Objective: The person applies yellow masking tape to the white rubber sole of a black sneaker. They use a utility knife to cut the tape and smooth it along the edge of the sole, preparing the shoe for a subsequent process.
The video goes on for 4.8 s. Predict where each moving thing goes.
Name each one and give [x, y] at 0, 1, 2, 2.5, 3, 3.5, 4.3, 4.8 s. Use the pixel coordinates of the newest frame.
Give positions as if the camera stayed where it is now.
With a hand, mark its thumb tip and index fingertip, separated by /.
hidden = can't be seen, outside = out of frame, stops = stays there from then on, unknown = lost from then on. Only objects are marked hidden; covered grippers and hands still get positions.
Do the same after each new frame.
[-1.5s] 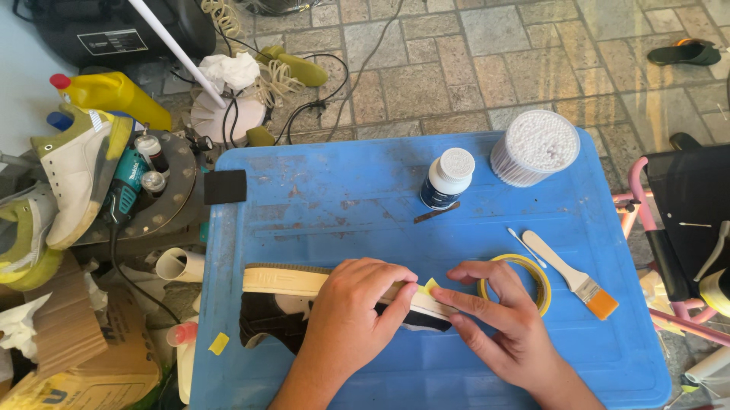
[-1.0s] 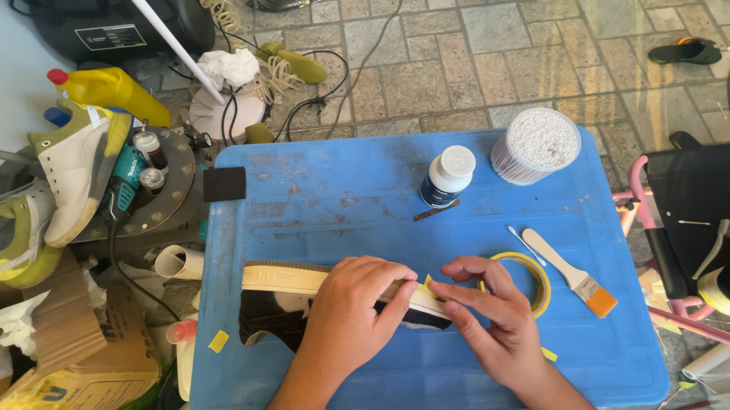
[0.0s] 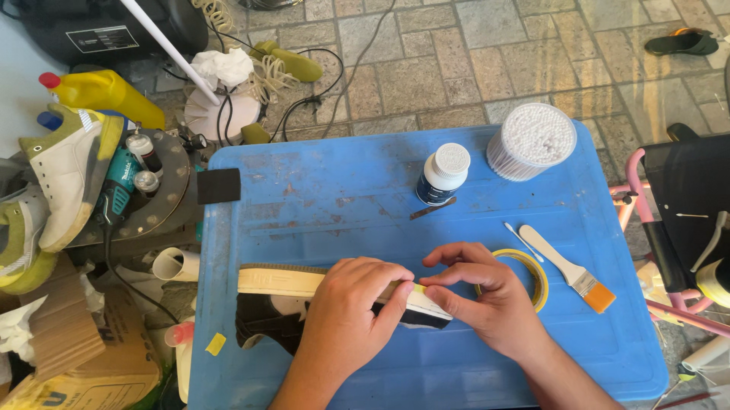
yellow utility knife: [538, 348] [525, 343] [469, 294] [469, 314] [465, 313] [468, 317] hidden hidden
left hand: [410, 284]/[407, 281] [407, 310]/[416, 300] [414, 313]/[418, 276] [415, 310]/[416, 276] [414, 311]/[416, 277] stops
right hand: [428, 296]/[423, 288] [531, 357]/[532, 339] [453, 306]/[449, 288] [447, 312]/[445, 292] [444, 309]/[443, 290] [443, 311]/[441, 291] [441, 318]/[434, 291] [442, 318]/[433, 292]

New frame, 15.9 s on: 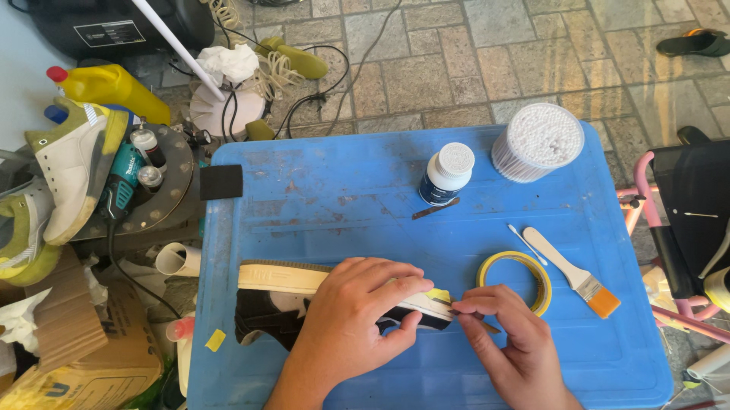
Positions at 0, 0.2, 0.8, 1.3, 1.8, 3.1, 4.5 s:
black sneaker with white sole: [336, 302] [338, 301] [335, 302] [335, 301] [336, 299] [338, 302] [333, 316]
yellow utility knife: [481, 322] [486, 315] [482, 300] [479, 288] [461, 278] [469, 277] hidden
strip of yellow masking tape: [433, 294] [423, 287] [427, 289] [421, 289] [414, 284] [420, 285] [411, 281]
left hand: [414, 315]/[425, 286] [412, 317]/[428, 296] [412, 316]/[416, 282] [410, 315]/[415, 277] [413, 313]/[416, 273] [423, 324]/[409, 267] [421, 316]/[406, 276]
right hand: [464, 321]/[460, 307] [472, 316]/[466, 300] [443, 322]/[432, 295] [448, 298]/[446, 284] [433, 296]/[427, 285] [446, 292]/[437, 280] [426, 289]/[426, 280]

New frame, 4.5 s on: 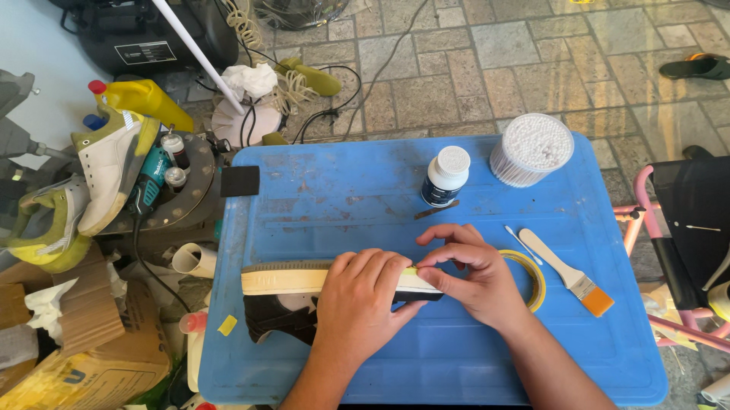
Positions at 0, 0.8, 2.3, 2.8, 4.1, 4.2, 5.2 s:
strip of yellow masking tape: [411, 271] [426, 275] [414, 275] [417, 276] [422, 279] [421, 277] [416, 277]
left hand: [420, 304]/[405, 264] [423, 311]/[413, 266] [423, 319]/[418, 241] [426, 319]/[420, 241] [433, 321]/[428, 243] [431, 321]/[426, 242] [427, 318]/[422, 237]
right hand: [425, 279]/[424, 271] [523, 274]/[522, 245] [428, 283]/[424, 277] [436, 281]/[432, 276] [432, 279]/[424, 265] [435, 281]/[427, 267] [425, 281]/[428, 277]

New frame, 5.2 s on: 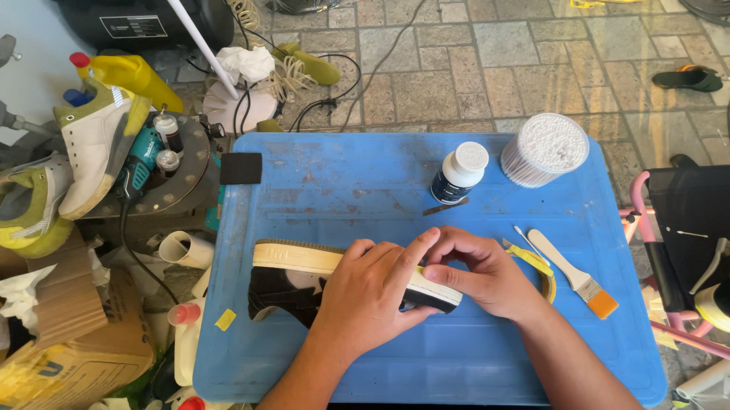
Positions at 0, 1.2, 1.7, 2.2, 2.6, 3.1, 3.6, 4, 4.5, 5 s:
left hand: [431, 312]/[432, 229] [432, 319]/[426, 222] [392, 291]/[377, 231] [392, 289]/[376, 238] [393, 287]/[378, 243] [396, 288]/[380, 242] [395, 289]/[378, 244] [393, 287]/[376, 240] [393, 284]/[377, 236] [395, 284]/[380, 234]
right hand: [430, 275]/[432, 271] [429, 268]/[422, 267] [447, 274]/[433, 271] [443, 271]/[438, 263] [444, 274]/[442, 262] [460, 277]/[458, 269] [477, 284]/[459, 279] [477, 294]/[459, 277] [462, 293]/[444, 272] [457, 284]/[451, 275]

